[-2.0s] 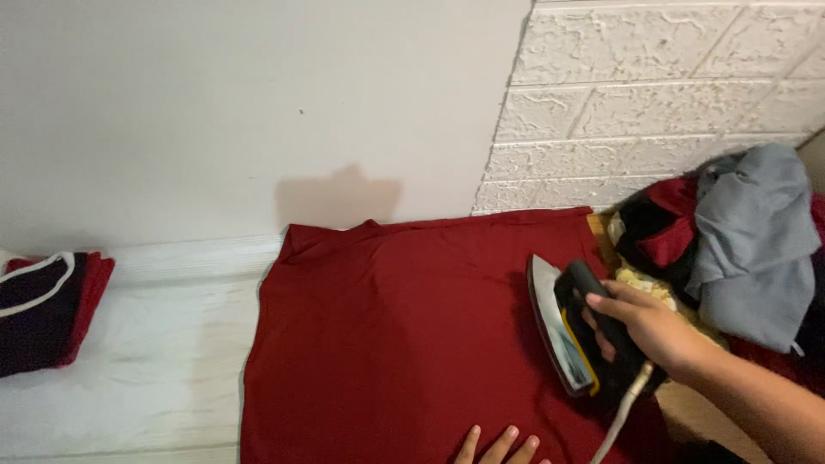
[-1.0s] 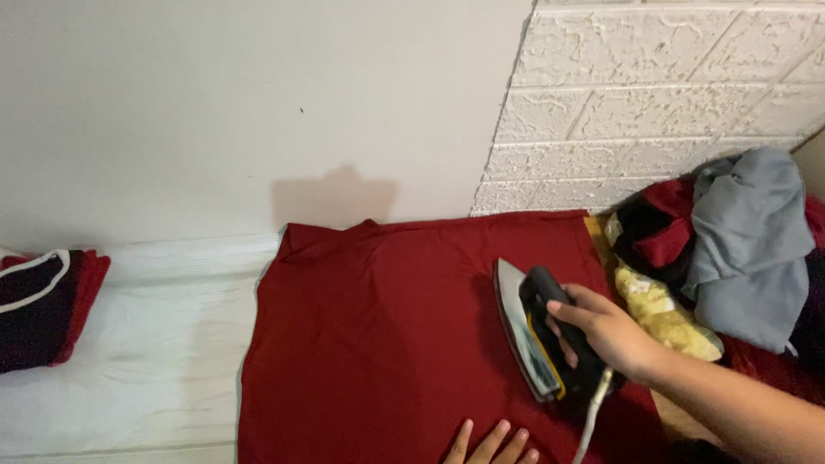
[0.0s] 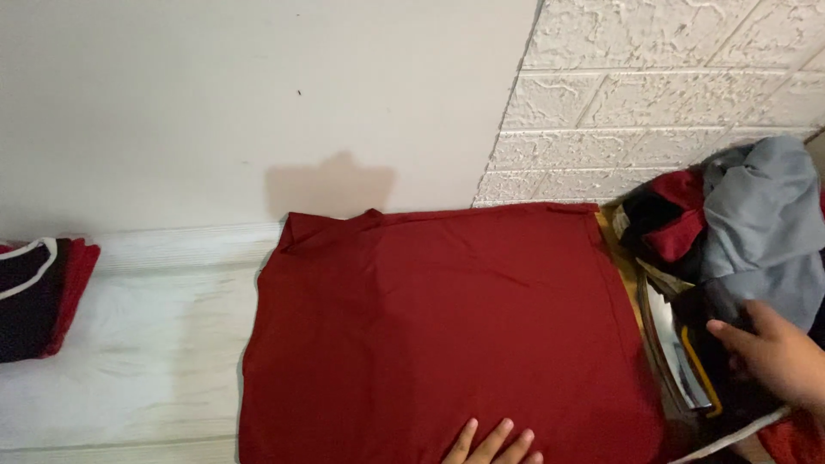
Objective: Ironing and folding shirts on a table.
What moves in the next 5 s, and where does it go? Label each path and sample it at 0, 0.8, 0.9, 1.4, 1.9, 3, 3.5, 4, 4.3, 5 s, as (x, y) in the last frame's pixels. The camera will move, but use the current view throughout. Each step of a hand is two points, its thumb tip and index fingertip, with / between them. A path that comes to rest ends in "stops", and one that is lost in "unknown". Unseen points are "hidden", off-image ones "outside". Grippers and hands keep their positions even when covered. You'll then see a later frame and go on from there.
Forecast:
black and silver clothes iron: (703, 354) (713, 355) (713, 355) (713, 355) (688, 350) (577, 357) (582, 342) (589, 317) (556, 366) (522, 359)
red T-shirt with gold print: (436, 345) (441, 367) stops
left hand: outside/(535, 443) outside/(469, 428) outside/(468, 423) (487, 462)/(464, 390) (487, 460)/(466, 391) (481, 450)/(472, 398) (483, 453)/(472, 398) (484, 456)/(472, 398) (480, 449)/(473, 399) (475, 438)/(474, 398)
right hand: (708, 323)/(727, 322) outside/(600, 448) outside/(598, 456) (709, 345)/(753, 330) (732, 373)/(723, 358) (600, 357)/(572, 322) (607, 339)/(592, 309) (609, 309)/(597, 288) (582, 357)/(561, 322) (549, 361)/(517, 322)

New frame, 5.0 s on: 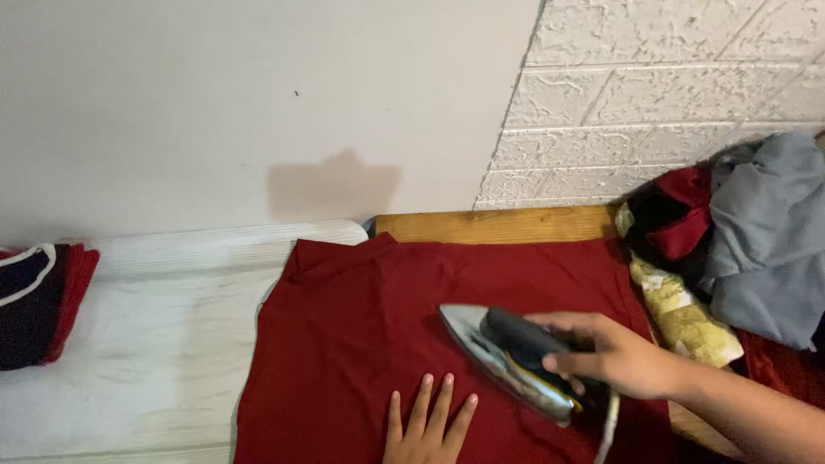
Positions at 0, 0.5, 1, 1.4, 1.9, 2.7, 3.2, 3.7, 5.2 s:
black and silver clothes iron: (522, 361) (555, 350) (599, 307) (607, 348) (624, 349) (611, 280) (544, 353) (544, 316) (394, 340)
left hand: (473, 440)/(473, 399) (478, 450)/(473, 400) (484, 456)/(472, 398) (485, 455)/(473, 399) (486, 460)/(473, 400) (362, 281)/(354, 241) (303, 258)/(298, 253) (303, 250)/(302, 236) (280, 282)/(275, 283)
right hand: (549, 362)/(516, 323) (575, 336)/(560, 304) (616, 298)/(609, 272) (626, 347)/(617, 319) (650, 336)/(642, 310) (632, 272)/(621, 246) (569, 356)/(546, 305) (559, 323)/(547, 273) (410, 341)/(362, 316)

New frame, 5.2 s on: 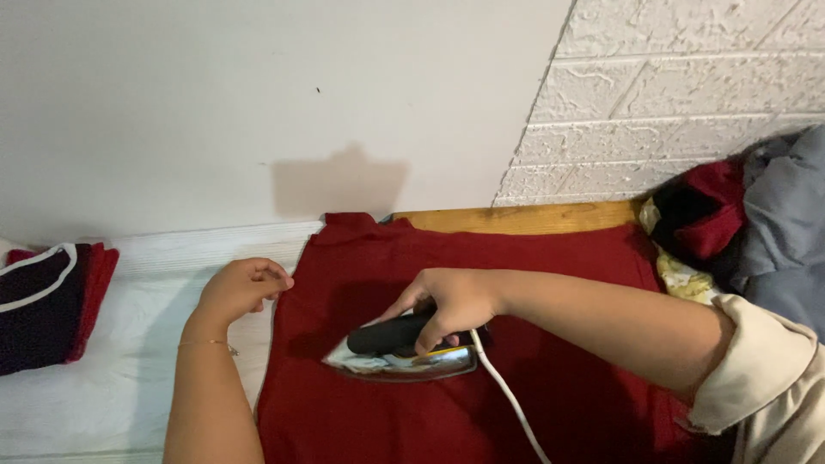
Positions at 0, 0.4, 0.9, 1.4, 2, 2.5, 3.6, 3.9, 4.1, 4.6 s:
black and silver clothes iron: (406, 345) (387, 296) (382, 301) (383, 325) (471, 441) (580, 310) (657, 327) (670, 299) (583, 342) (513, 328)
left hand: (291, 285)/(286, 286) (290, 285)/(287, 284) (287, 282)/(284, 280) (285, 282)/(293, 274) (284, 283)/(298, 273) (294, 304)/(285, 278) (285, 327)/(298, 269) (287, 333)/(297, 270) (296, 312)/(295, 271) (287, 318)/(294, 270)
right hand: (422, 347)/(373, 321) (385, 293)/(380, 261) (372, 301)/(375, 270) (375, 327)/(370, 294) outside/(448, 451) (583, 316)/(565, 286) (659, 328)/(658, 305) (667, 288)/(673, 284) (603, 351)/(590, 323) (507, 333)/(499, 311)

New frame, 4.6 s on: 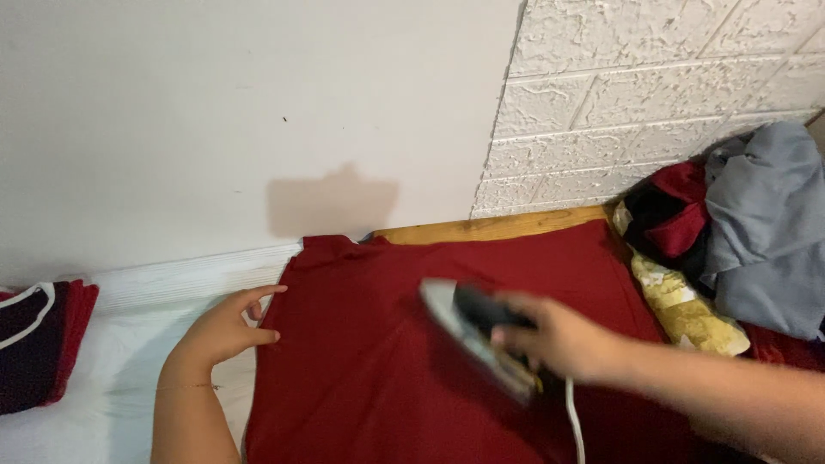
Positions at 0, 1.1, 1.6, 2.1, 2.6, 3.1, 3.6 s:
black and silver clothes iron: (491, 338) (548, 307) (664, 341) (747, 381) stops
red T-shirt with gold print: (441, 371) (441, 371) (441, 371) (441, 371) (439, 376) (433, 367) (386, 177)
left hand: (278, 339)/(282, 291) (275, 338)/(287, 290) (270, 343)/(279, 293) (279, 319)/(260, 295) (313, 301)/(292, 278) (242, 252)/(237, 230) (166, 182)/(157, 159)
right hand: (494, 340)/(486, 318) (590, 307)/(580, 291) (704, 325)/(703, 318) (723, 344)/(713, 297) (581, 294)/(561, 257) (579, 263)/(562, 253) (697, 106)/(697, 78)

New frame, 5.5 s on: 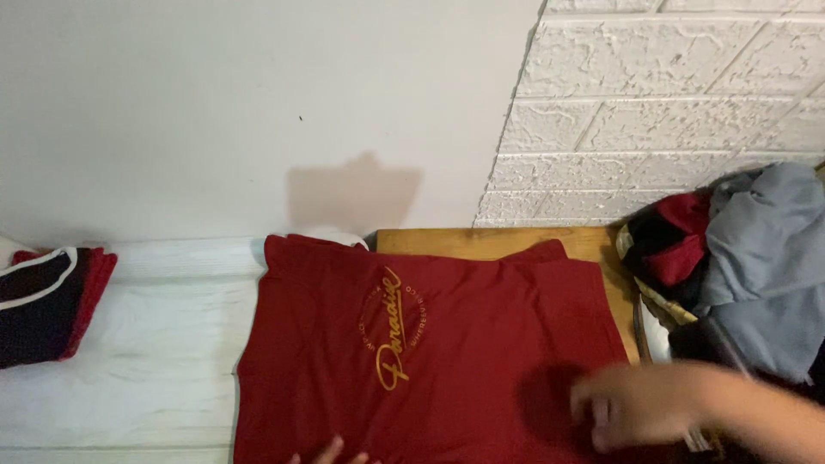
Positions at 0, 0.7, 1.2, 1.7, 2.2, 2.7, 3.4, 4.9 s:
black and silver clothes iron: (696, 353) (696, 353) (696, 353) (696, 353) (719, 393) (728, 408) (503, 407) (393, 369)
red T-shirt with gold print: (432, 358) (438, 356) (461, 337) (450, 340) stops
right hand: (591, 416)/(576, 400) (590, 251)/(572, 234) (553, 275)/(556, 247) (550, 341)/(551, 263) (622, 392)/(655, 307) (724, 396)/(729, 383) (507, 409)/(494, 373) (458, 355)/(445, 336)

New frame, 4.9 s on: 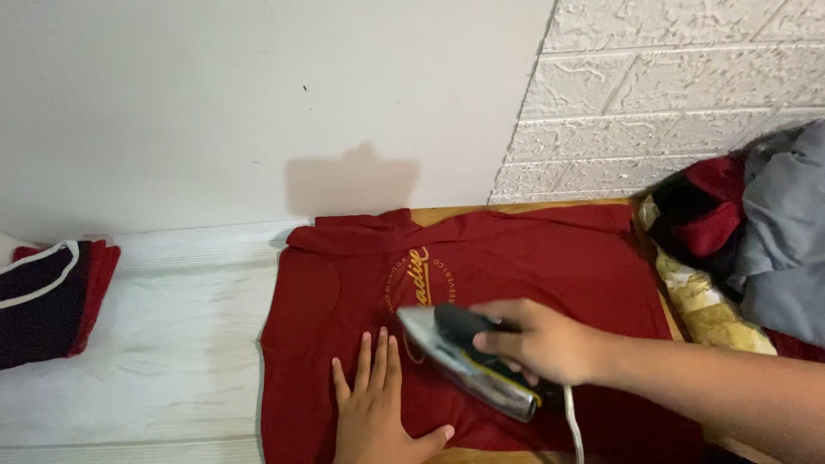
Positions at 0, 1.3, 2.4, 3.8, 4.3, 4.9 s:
black and silver clothes iron: (480, 361) (575, 314) (601, 441) (639, 363) (643, 324) (635, 305)
left hand: (448, 432)/(384, 343) (426, 393)/(388, 335) (425, 393)/(384, 335) (428, 394)/(389, 338) (432, 398)/(392, 338) (434, 404)/(392, 339)
right hand: (478, 339)/(462, 320) (571, 298)/(566, 264) outside/(619, 442) (652, 346)/(645, 332) (651, 297)/(645, 294) (636, 285)/(643, 291)

